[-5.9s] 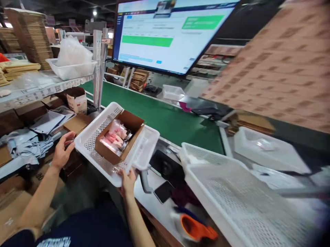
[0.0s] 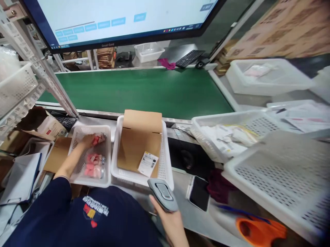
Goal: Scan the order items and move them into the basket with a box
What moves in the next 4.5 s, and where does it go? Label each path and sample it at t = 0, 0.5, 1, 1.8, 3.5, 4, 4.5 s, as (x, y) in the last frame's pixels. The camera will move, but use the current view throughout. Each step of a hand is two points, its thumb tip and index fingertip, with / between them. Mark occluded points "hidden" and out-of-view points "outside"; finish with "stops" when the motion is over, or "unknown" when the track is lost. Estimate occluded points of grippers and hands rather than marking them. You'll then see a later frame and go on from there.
gray handheld barcode scanner: (163, 195) (146, 175) (150, 160) (173, 177) (170, 215) (177, 219) (151, 196)
clear bag of pink items: hidden (99, 136) (121, 146) (134, 147) (132, 158) (136, 171) (136, 167)
right hand: (149, 196)/(153, 203) (136, 178)/(141, 169) (131, 159)/(141, 151) (153, 172)/(163, 167) (186, 231)/(169, 200) (160, 215)/(166, 209) (146, 198)/(146, 187)

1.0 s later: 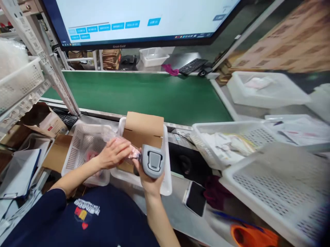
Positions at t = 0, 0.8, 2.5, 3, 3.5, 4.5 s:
gray handheld barcode scanner: (153, 161) (176, 179) (170, 216) (174, 222) (151, 197) (139, 196)
clear bag of pink items: (124, 146) (138, 148) (132, 159) (136, 172) (136, 168) (136, 168)
clear bag of pink items: (93, 158) (93, 158) (93, 158) (93, 158) (95, 161) (112, 155)
left hand: (123, 157)/(133, 149) (137, 161)/(129, 132) (139, 160)/(135, 146) (133, 162)/(134, 152) (96, 159)/(99, 151) (112, 163)/(112, 148)
right hand: (133, 160)/(143, 153) (156, 174)/(165, 169) (185, 232)/(170, 201) (158, 216)/(164, 211) (145, 199)/(146, 188) (139, 200)/(134, 183)

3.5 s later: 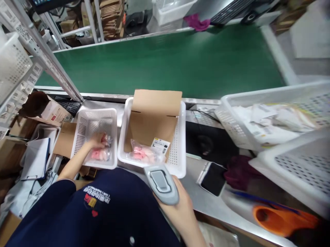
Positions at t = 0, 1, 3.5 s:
gray handheld barcode scanner: (161, 184) (151, 187) (175, 136)
clear bag of pink items: (102, 148) (118, 143) (135, 59)
left hand: (103, 145)/(105, 137) (118, 150)/(116, 134) (110, 147)/(110, 133)
right hand: (155, 185)/(156, 175) (147, 189)/(142, 172) (159, 134)/(167, 131)

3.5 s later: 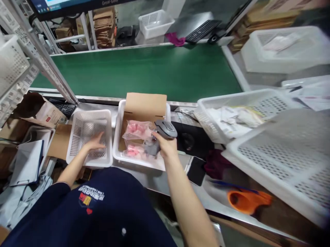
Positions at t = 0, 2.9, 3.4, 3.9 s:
gray handheld barcode scanner: (164, 132) hidden hidden (183, 169)
white plastic basket: (91, 137) (112, 117) (121, 129) (136, 147)
left hand: (105, 147)/(105, 133) (163, 93)/(166, 96) unknown

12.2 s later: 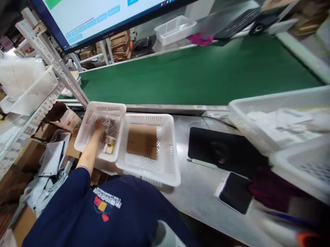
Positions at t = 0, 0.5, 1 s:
white printed order label: (109, 126) (102, 118) (129, 124)
left hand: (106, 126)/(104, 123) (101, 120)/(101, 118) (122, 123)/(119, 123)

